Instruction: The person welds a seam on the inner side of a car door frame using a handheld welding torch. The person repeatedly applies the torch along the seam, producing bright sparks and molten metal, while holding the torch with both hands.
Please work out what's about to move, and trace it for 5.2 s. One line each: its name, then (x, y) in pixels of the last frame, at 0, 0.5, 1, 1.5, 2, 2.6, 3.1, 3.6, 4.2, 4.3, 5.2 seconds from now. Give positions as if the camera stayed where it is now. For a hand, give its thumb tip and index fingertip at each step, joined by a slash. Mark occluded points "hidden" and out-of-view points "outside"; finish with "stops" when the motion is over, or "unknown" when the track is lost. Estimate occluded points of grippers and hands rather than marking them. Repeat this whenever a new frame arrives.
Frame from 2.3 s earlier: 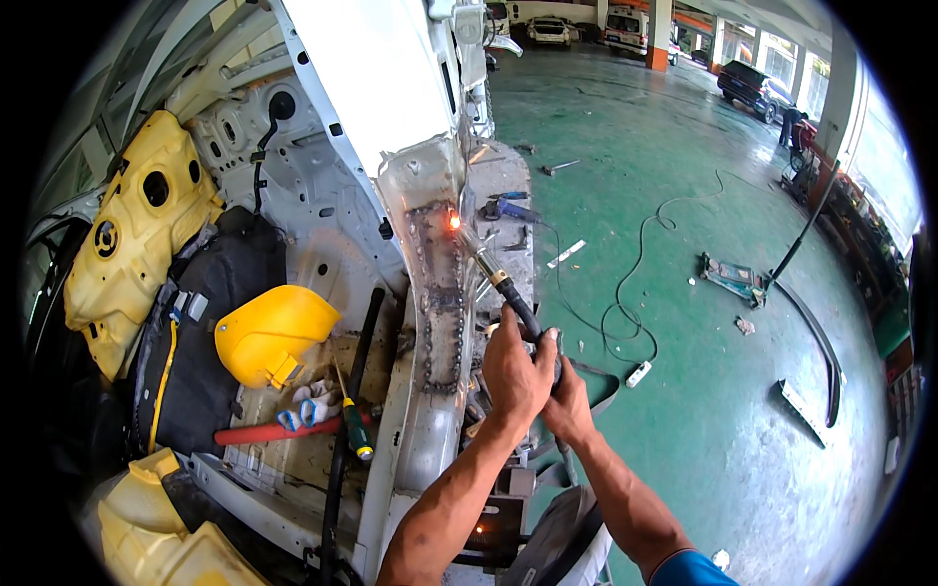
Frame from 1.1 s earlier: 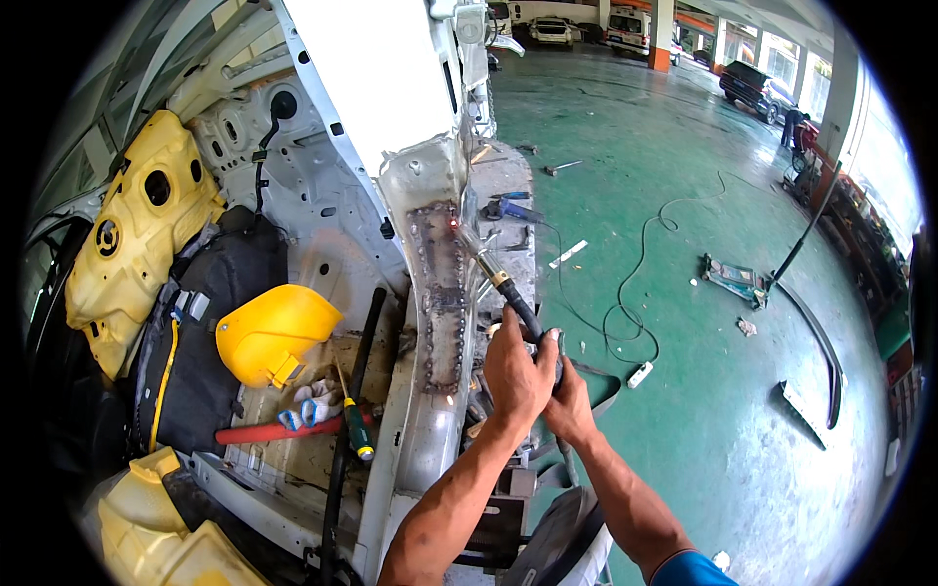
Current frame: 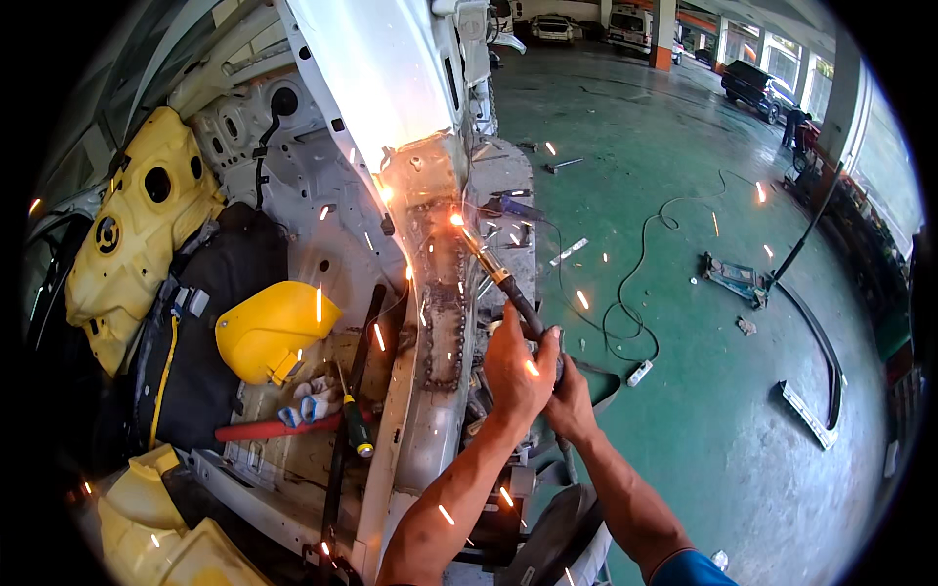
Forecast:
MIG welding torch: (510, 289) (511, 288) (509, 289) (528, 305) (515, 310) (506, 288) (503, 289) (536, 316) (735, 395) (762, 398) (814, 469)
left hand: (554, 329)/(514, 301) (553, 329)/(516, 303) (550, 330)/(518, 306) (565, 342)/(536, 321) (557, 348)/(517, 322) (543, 325)/(513, 306) (542, 324)/(509, 296) (572, 357)/(527, 327) (513, 461)/(501, 411) (572, 530)/(565, 487) outside
right hand: (530, 381)/(545, 362) (532, 381)/(547, 367) (528, 380)/(546, 358) (540, 398)/(555, 362) (537, 401)/(549, 367) (526, 386)/(545, 354) (524, 382)/(542, 355) (553, 399)/(566, 376) (720, 465)/(733, 451) (743, 474)/(756, 460) (772, 520)/(780, 516)

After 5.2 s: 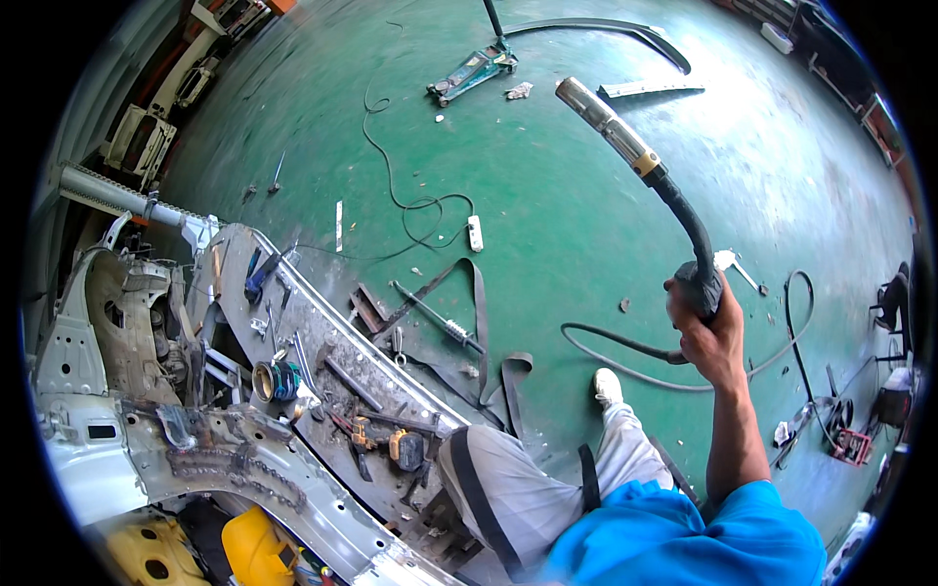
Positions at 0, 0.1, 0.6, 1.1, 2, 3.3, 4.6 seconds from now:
MIG welding torch: (667, 190) (676, 193) (710, 202) (716, 203) (439, 288) (364, 373) (221, 418)
left hand: outside outside outside outside (427, 434)/(366, 403) outside (246, 402)/(250, 409)
right hand: (671, 306)/(681, 285) (678, 307)/(688, 286) (701, 315)/(713, 295) (708, 316)/(717, 296) (524, 367)/(511, 337) (439, 422)/(429, 388) (300, 444)/(296, 421)

